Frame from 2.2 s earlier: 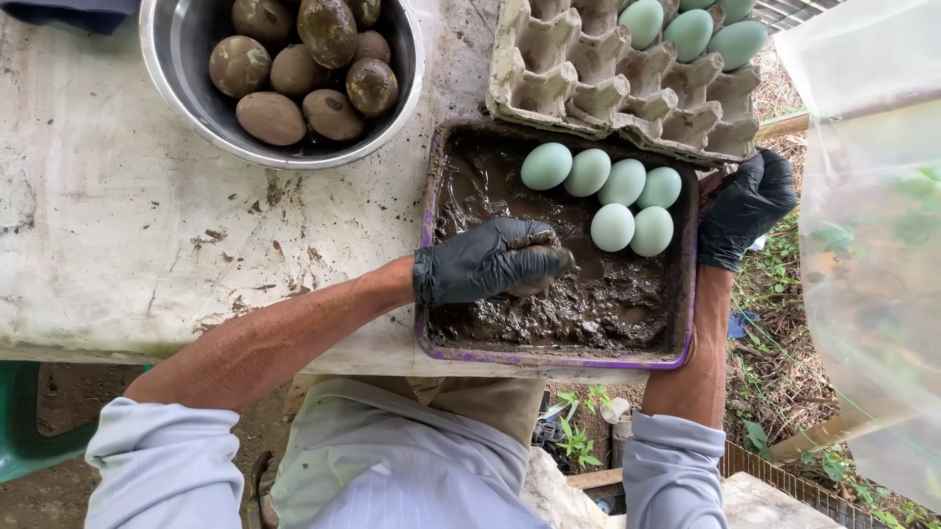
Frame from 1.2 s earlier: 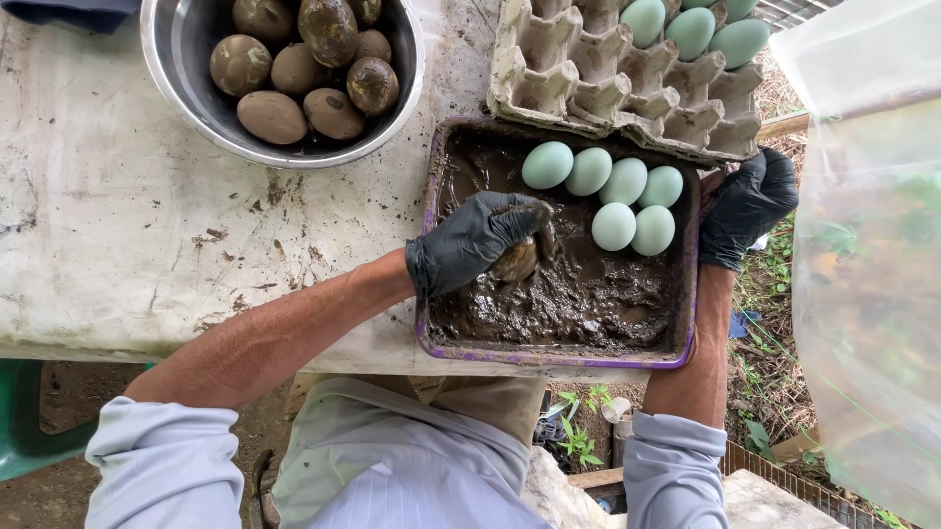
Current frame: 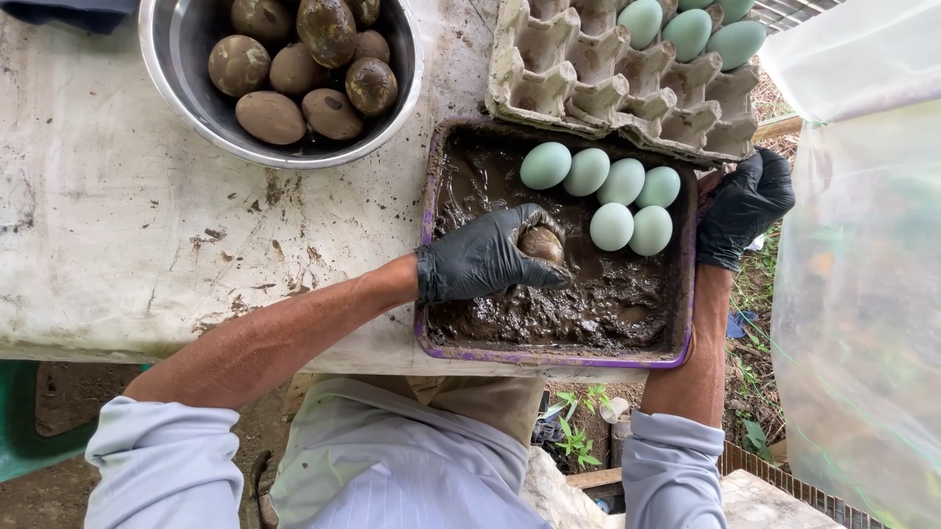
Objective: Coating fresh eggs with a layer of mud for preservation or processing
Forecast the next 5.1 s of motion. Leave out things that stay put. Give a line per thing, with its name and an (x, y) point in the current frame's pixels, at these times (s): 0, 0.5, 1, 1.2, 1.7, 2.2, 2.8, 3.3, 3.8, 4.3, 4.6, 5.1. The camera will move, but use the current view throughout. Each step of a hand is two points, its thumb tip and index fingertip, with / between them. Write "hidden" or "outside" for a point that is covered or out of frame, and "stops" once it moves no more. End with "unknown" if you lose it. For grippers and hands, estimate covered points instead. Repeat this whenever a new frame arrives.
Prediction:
mud-coated egg: (540, 248) (526, 252) (499, 204) (497, 204) (491, 202) (486, 201) (536, 226) (519, 244) (531, 225) (533, 237) (535, 243) (544, 242)
left hand: (566, 281)/(553, 253) (522, 248)/(527, 248) (496, 185)/(512, 171) (507, 222)/(516, 214) (522, 274)/(544, 280) (475, 168)/(486, 155) (524, 242)/(557, 214) (545, 199)/(512, 234) (568, 237)/(534, 253) (548, 273)/(566, 221) (571, 240)/(523, 253) (553, 282)/(577, 213)

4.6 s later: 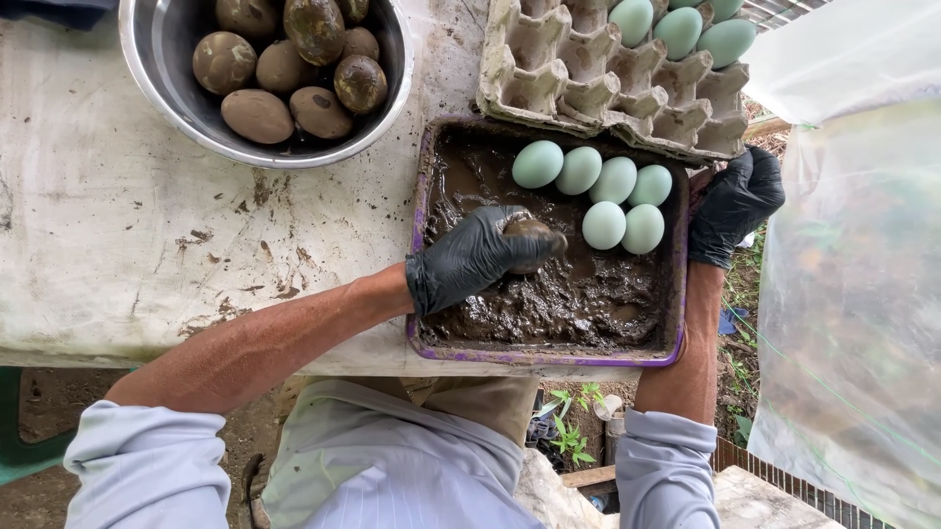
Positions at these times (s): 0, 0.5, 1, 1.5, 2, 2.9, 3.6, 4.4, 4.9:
mud-coated egg: (528, 242) (536, 241) (520, 251) (523, 224) (425, 148) (266, 24) (245, 33) stops
duck egg: (537, 163) (537, 163) (537, 163) (537, 163) (537, 163) (537, 163) (537, 163) (507, 208) (493, 168)
left hand: (564, 239)/(515, 253) (546, 281)/(569, 212) (537, 209)/(549, 223) (551, 223)/(540, 237) (339, 44)/(349, 36) (261, 58)/(256, 25) (472, 150)/(529, 113) (498, 256)/(509, 265) (463, 179)/(502, 175)

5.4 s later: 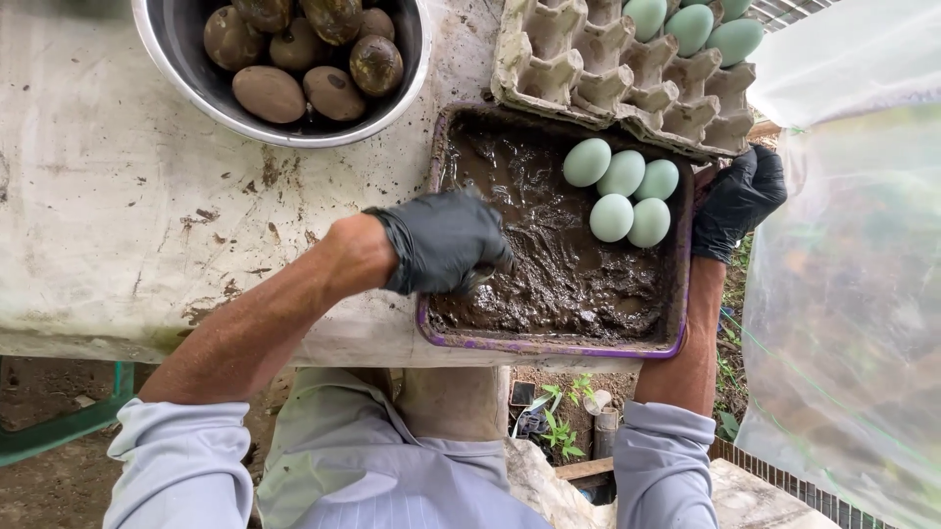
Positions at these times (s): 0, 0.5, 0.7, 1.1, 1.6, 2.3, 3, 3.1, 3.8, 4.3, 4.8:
duck egg: hidden hidden hidden (513, 182) hidden hidden hidden hidden hidden (523, 206) (522, 217)
left hand: (501, 263)/(503, 277) (525, 236)/(537, 244) (533, 270)/(558, 282) (523, 170)/(508, 166) (489, 171)/(496, 182) (549, 260)/(552, 229) (536, 286)/(538, 304) (534, 292)/(533, 315) (544, 253)/(557, 263) (551, 202)/(555, 195) (551, 178)/(531, 212)
right hand: (753, 154)/(733, 160) (754, 152)/(736, 153) (752, 151)/(735, 151) (751, 152)/(734, 152) (752, 154)/(736, 154) (752, 153)/(735, 154) (751, 151)/(735, 152) (751, 151)/(734, 152) (752, 149)/(732, 149) (740, 138)/(748, 140) (747, 146)/(741, 144)

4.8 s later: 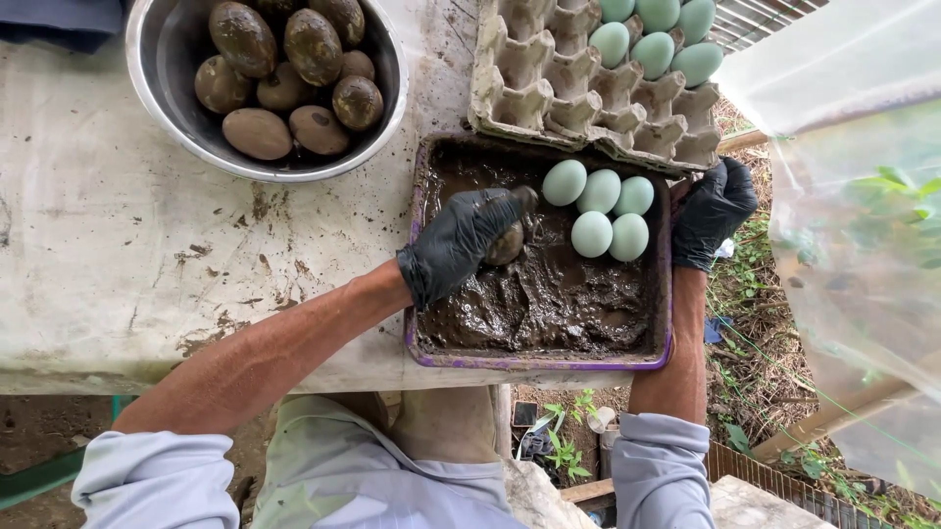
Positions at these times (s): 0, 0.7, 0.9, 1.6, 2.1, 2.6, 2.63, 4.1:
duck egg: (503, 241) (525, 237) (517, 236) (498, 235) (520, 229) (513, 225) (512, 225) (504, 211)
left hand: (527, 202)/(511, 236) (553, 245)/(540, 240) (531, 205)/(538, 219) (526, 219)/(519, 194) (546, 251)/(536, 208) (548, 248)/(550, 186) (546, 246)/(549, 185) (532, 221)/(523, 181)

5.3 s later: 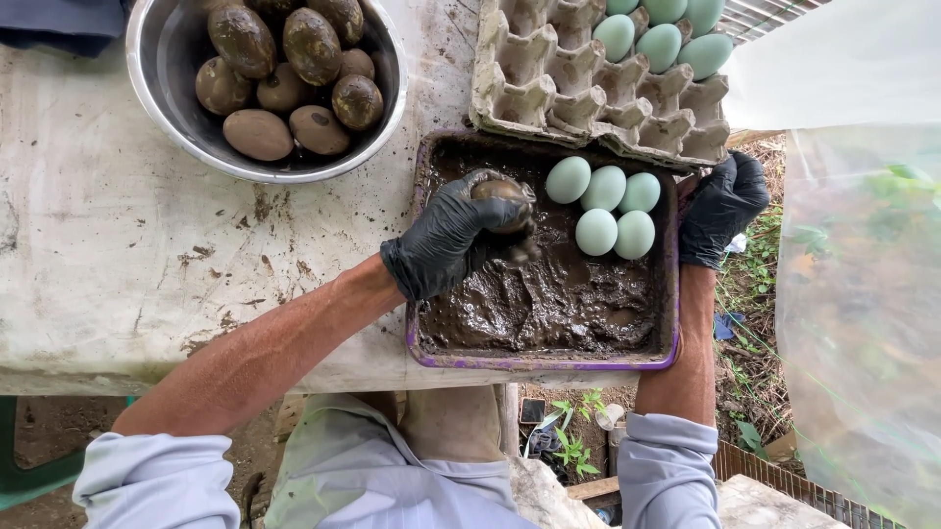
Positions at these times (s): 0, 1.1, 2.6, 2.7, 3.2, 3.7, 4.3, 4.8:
duck egg: (500, 204) (519, 221) (291, 92) (285, 88) (283, 102) stops
duck egg: (597, 232) (597, 232) (597, 232) (597, 232) (597, 232) (597, 236) (540, 262) (491, 284)
left hand: (533, 214)/(528, 194) (548, 246)/(561, 202) (295, 104)/(259, 20) (289, 101)/(274, 50) (425, 137)/(425, 88) (581, 214)/(589, 223) (521, 268)/(556, 252) (501, 281)/(482, 268)

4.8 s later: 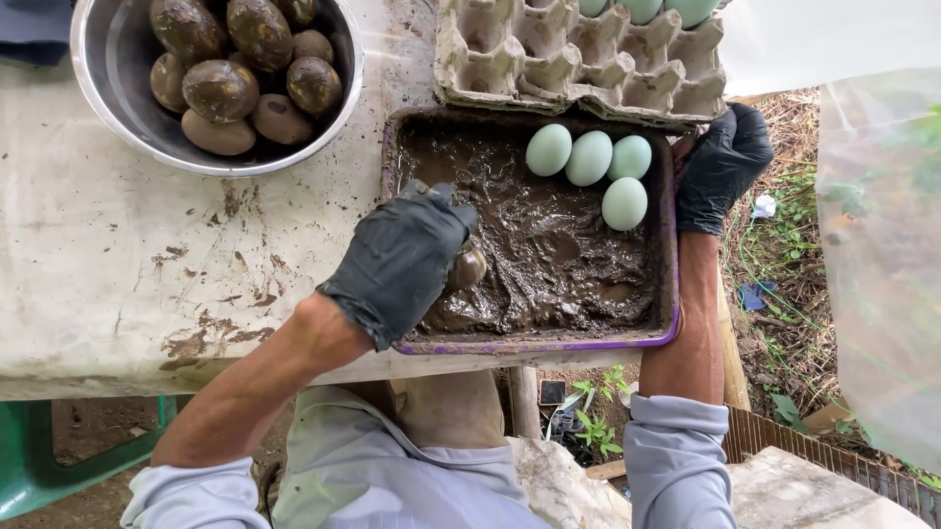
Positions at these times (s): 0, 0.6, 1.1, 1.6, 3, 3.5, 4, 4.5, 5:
duck egg: (466, 266) (456, 206) hidden hidden hidden (490, 238) (499, 248) (506, 257) (513, 265)
left hand: (474, 263)/(452, 249) (454, 177)/(453, 170) (451, 188)/(462, 184) (519, 307)/(516, 333) (553, 300)/(533, 317) (498, 237)/(500, 243) (484, 232)/(503, 229) (641, 271)/(643, 277) (420, 253)/(497, 209)

